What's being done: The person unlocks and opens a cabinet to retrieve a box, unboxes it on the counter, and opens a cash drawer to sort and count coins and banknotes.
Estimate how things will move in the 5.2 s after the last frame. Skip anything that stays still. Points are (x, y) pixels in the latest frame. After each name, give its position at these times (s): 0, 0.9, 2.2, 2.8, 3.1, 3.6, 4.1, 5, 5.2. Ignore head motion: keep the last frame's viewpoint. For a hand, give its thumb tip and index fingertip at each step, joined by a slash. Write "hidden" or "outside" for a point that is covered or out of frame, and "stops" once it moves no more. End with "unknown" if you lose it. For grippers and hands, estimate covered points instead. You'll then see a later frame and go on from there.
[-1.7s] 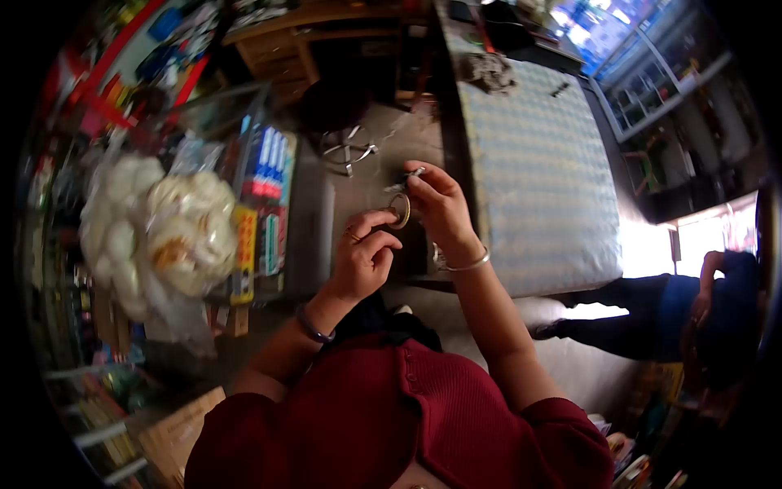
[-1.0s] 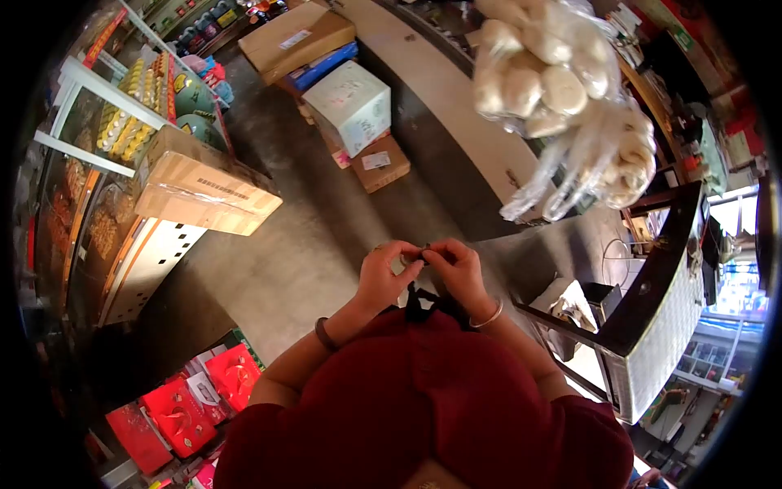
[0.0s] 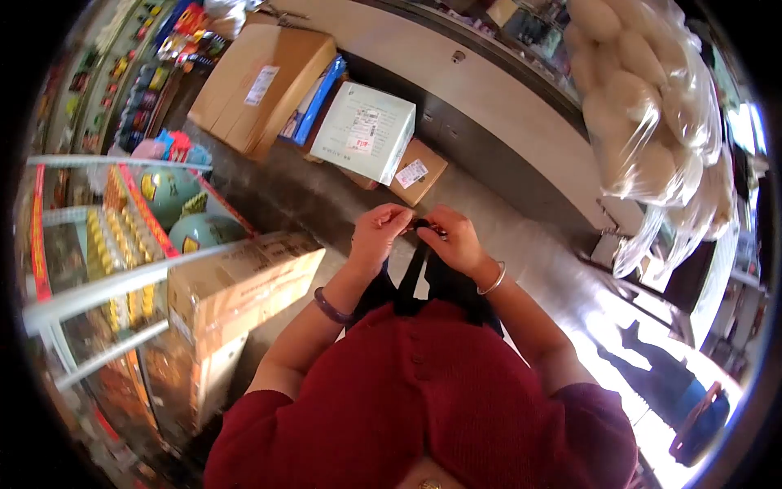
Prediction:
keys on a ring: (422, 225) (434, 183) (423, 155) (428, 128) (395, 164) (440, 144) (447, 136) (448, 129) (445, 135)
small brown cardboard box with shipping label: (415, 172) (415, 172) (403, 181) (361, 127) (356, 99) stops
left hand: (409, 216)/(413, 213) (401, 199)/(393, 197) (352, 245)/(374, 223) (334, 202)/(336, 178) (326, 166)/(320, 155) (332, 153)/(323, 149) stops
right hand: (420, 235)/(424, 222) (431, 184)/(434, 185) (417, 157)/(425, 148) (432, 129)/(425, 121) (395, 167)/(390, 167) (437, 145)/(441, 149) (445, 137)/(448, 142) (447, 128)/(450, 131) (446, 131)/(448, 136)

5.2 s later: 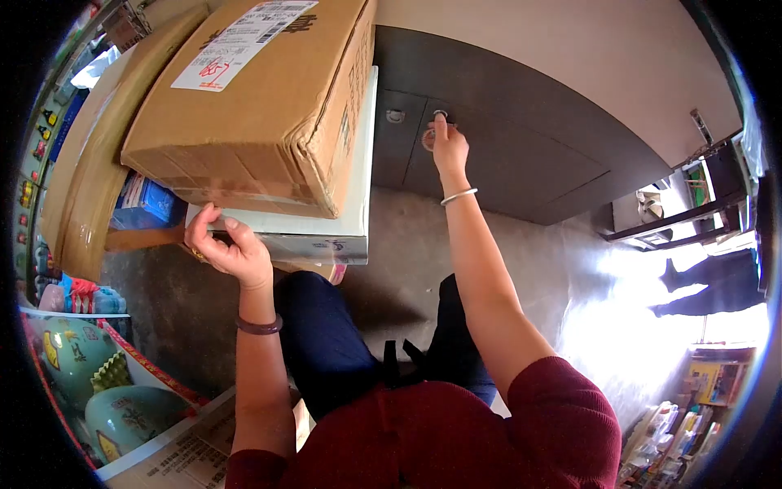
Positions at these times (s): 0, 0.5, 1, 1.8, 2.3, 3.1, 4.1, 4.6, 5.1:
keys on a ring: (434, 132) (433, 124) (438, 121) (439, 120) (420, 125) (416, 137) (413, 129) (430, 120) (427, 134)
right hand: (435, 122)/(439, 134) (441, 115)/(437, 118) (439, 112)/(437, 113) (431, 121)/(433, 136) (437, 127)/(436, 137) (443, 127)/(432, 124) (445, 116)/(439, 114) (438, 128)/(438, 134) (438, 117)/(432, 129)

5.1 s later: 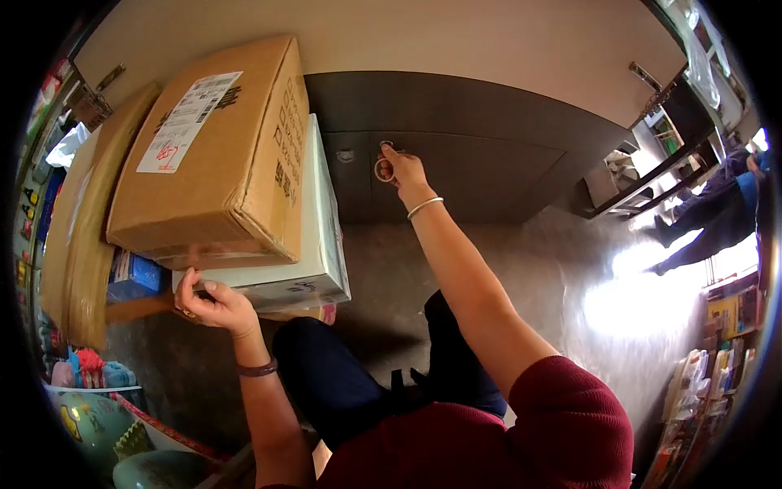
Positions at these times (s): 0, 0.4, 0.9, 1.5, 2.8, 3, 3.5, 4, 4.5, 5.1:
keys on a ring: (385, 163) (410, 216) (506, 334) (506, 334) (506, 334) hidden hidden hidden hidden hidden
dark gray cabinet door: (462, 177) (468, 201) (500, 265) (540, 256) (542, 266) (544, 269) (543, 271) (542, 270) (539, 266) (539, 256)
left hand: (203, 280)/(187, 270) (204, 279)/(190, 270) (201, 290)/(187, 282) (481, 315)/(480, 302) (455, 305)/(458, 295) (462, 307)/(469, 296) (459, 303)/(465, 292) (474, 301)/(474, 288) (457, 262)/(459, 245) (427, 198)/(422, 187)
right hand: (383, 146)/(381, 159) (410, 231)/(428, 234) (511, 226)/(521, 197) (545, 253)/(536, 232) (555, 267)/(542, 249) (560, 268)/(546, 250) (567, 269)/(550, 253) (562, 267)/(547, 252) (568, 264)/(550, 250) (571, 257)/(555, 240)

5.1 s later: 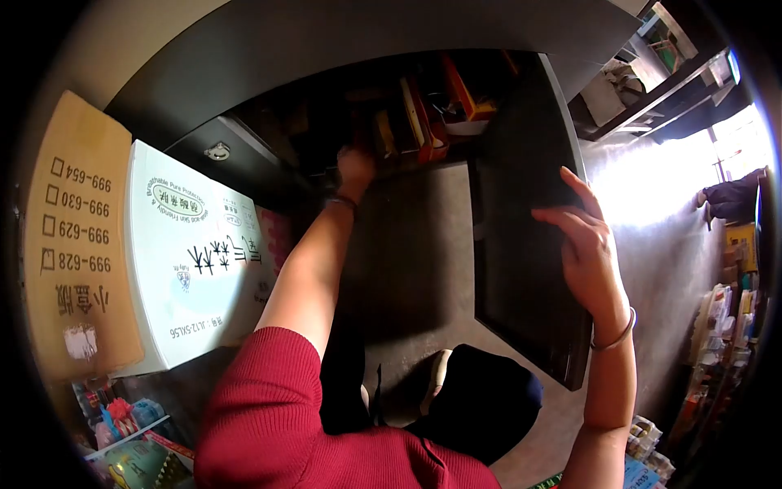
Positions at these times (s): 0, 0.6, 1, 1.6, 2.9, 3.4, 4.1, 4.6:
dark gray cabinet door: (528, 220) (517, 206) (520, 200) (521, 207) (524, 208) (505, 214) (527, 206) (529, 219)
opened cigarette carton: (384, 132) (384, 132) (384, 132) (384, 132) (382, 134) (387, 151) (379, 134) hidden
left hand: (370, 156)/(362, 142) (372, 139)/(376, 125) (365, 140)/(372, 128) (341, 124)/(332, 118) (392, 164)/(393, 159) (397, 195)/(409, 181) (418, 164)/(406, 136) (414, 161)/(400, 141)
right hand: (574, 240)/(543, 215) (564, 234)/(536, 216) (559, 236)/(535, 219) (560, 235)/(536, 221) (564, 239)/(534, 219) (553, 236)/(520, 217) (560, 236)/(537, 221) (553, 237)/(531, 220)

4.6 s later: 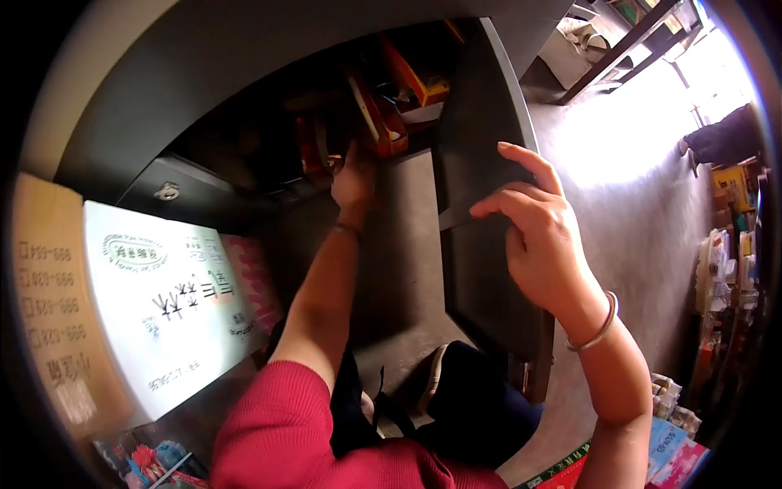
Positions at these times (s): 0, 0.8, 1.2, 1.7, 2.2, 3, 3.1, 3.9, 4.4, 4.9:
dark gray cabinet door: (489, 208) (350, 198) (323, 84) hidden hidden hidden hidden hidden hidden hidden
long gold and red cigarette carton: hidden (242, 311) (257, 438) hidden hidden hidden hidden hidden hidden hidden
small red cigarette pack: hidden (289, 450) outside hidden hidden hidden hidden hidden hidden hidden
left hand: (369, 159)/(352, 141) (260, 449)/(220, 438) outside unknown
right hand: (521, 225)/(490, 211) (319, 204)/(313, 193) (372, 317)/(346, 298) unknown

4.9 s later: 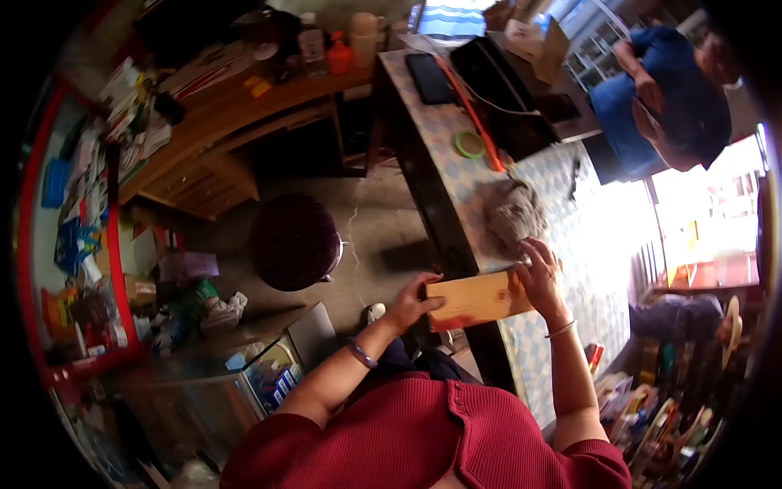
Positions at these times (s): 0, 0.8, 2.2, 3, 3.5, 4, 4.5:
long gold and red cigarette carton: (479, 300) (440, 303) (522, 335) (557, 379) (554, 384) (553, 386) (561, 375)
small metal knife: (508, 164) (510, 164) (556, 320) (593, 363) (580, 375) (585, 331) (580, 340)
left hand: (442, 301)/(441, 280) (426, 321)/(430, 297) (507, 371)/(508, 330) (527, 395)/(551, 376) (525, 394)/(552, 376) (546, 397)/(543, 374) (567, 373)/(569, 346)
right hand: (518, 269)/(524, 243) (516, 178)/(519, 170) (572, 348)/(568, 333) (613, 397)/(601, 405) (602, 407)/(591, 414) (598, 361)/(585, 366) (573, 382)/(568, 351)

